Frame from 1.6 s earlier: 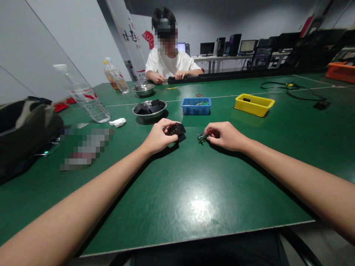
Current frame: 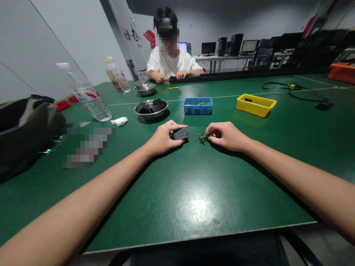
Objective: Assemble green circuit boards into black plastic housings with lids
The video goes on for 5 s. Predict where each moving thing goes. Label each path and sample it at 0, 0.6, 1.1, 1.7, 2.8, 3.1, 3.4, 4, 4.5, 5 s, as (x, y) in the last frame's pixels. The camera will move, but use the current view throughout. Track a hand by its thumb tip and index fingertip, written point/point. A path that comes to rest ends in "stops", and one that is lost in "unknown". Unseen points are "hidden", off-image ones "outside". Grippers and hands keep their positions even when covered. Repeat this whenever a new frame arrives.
black plastic housing: (180, 134) (181, 134) (181, 134) (180, 131) (186, 136) stops
left hand: (185, 141)/(188, 128) (184, 141)/(188, 129) (184, 141)/(188, 129) (185, 137)/(181, 126) (187, 141)/(186, 134) stops

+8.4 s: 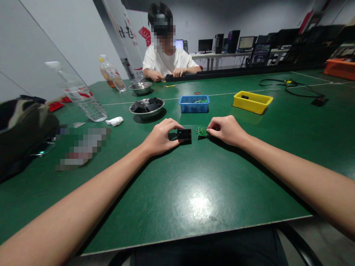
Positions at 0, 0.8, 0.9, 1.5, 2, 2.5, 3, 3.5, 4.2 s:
black plastic housing: (184, 135) (184, 135) (184, 134) (185, 133) (192, 139) (193, 140) (192, 140) (193, 140) (185, 132)
green circuit board: (202, 132) (202, 131) (202, 131) (197, 131) (193, 136) (194, 138) (193, 138) (194, 138) (185, 128)
left hand: (184, 139)/(183, 132) (184, 138)/(183, 132) (184, 138)/(183, 131) (186, 138)/(183, 131) (190, 141)/(190, 133) (190, 141)/(192, 133) (190, 141)/(192, 134) (191, 143)/(192, 134) (185, 137)/(182, 129)
right hand: (209, 131)/(209, 133) (209, 131)/(209, 133) (209, 131)/(209, 133) (203, 130)/(204, 133) (201, 134)/(201, 137) (202, 135)/(201, 138) (201, 136)/(200, 138) (201, 136)/(201, 137) (212, 144)/(217, 136)

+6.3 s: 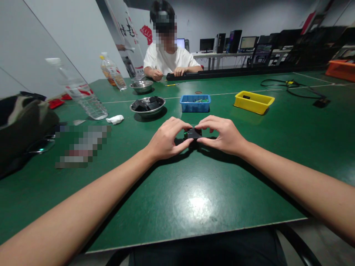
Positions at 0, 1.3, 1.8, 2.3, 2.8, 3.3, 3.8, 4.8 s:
black plastic housing: (190, 138) (180, 125) (180, 124) (179, 124) (179, 124) (179, 124) (180, 124) (189, 131)
black plastic lid: (194, 133) (208, 117) stops
left hand: (192, 139)/(192, 131) (177, 120)/(177, 126) (175, 120)/(177, 126) (173, 121)/(177, 125) (173, 121)/(177, 124) (173, 121)/(177, 125) (173, 121)/(177, 124) (189, 135)/(184, 130)
right hand: (197, 141)/(194, 133) (210, 118)/(209, 118) (211, 118)/(209, 118) (211, 118)/(209, 119) (212, 118)/(209, 119) (212, 118)/(209, 119) (212, 118)/(209, 119) (208, 119)/(210, 120)

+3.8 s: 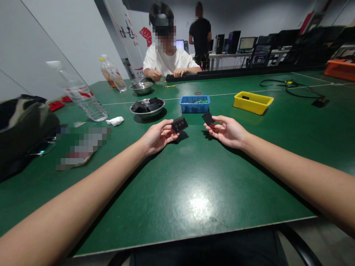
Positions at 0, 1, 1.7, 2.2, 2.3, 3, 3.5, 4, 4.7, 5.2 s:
black plastic housing: (179, 125) (188, 132) (192, 140) (193, 141) stops
green circuit board: hidden (187, 126) (189, 138) hidden hidden hidden hidden hidden hidden hidden
black plastic lid: (207, 118) (206, 120) (195, 133) (193, 135) (193, 136) (194, 138) stops
left hand: (173, 122)/(177, 125) (189, 136)/(183, 130) (194, 146)/(193, 132) (192, 142)/(191, 134) (192, 142)/(191, 135) (189, 142)/(189, 137) stops
right hand: (212, 119)/(208, 120) (208, 119)/(210, 121) (198, 139)/(197, 137) (199, 140)/(196, 137) stops

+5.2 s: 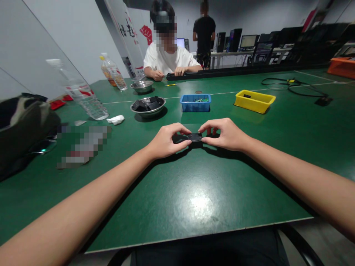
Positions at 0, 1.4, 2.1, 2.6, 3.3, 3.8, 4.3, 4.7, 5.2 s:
black plastic housing: (195, 142) (196, 142) (176, 124) (162, 117) stops
black plastic lid: (196, 137) (196, 137) (175, 120) (162, 113) stops
metal bowl of black housings: (149, 106) (149, 106) (149, 106) (149, 106) (145, 107) (187, 113) (202, 121) (188, 111) (145, 103)
black plastic housing: hidden hidden hidden hidden hidden hidden hidden (210, 114) (196, 137)
left hand: (190, 142)/(190, 136) (189, 141)/(190, 142) (172, 129)/(176, 122) (160, 120)/(157, 111) (144, 118)/(137, 117) (169, 127)/(169, 124) (177, 136)/(181, 133) (172, 125)/(170, 122) (144, 114)/(138, 111)
right hand: (202, 140)/(199, 136) (202, 138)/(201, 141) (206, 129)/(203, 130) (207, 128)/(205, 131) (207, 128)/(206, 132) (215, 117)/(210, 112) (198, 143)/(191, 134) (217, 112)/(211, 109) (201, 135)/(198, 138)

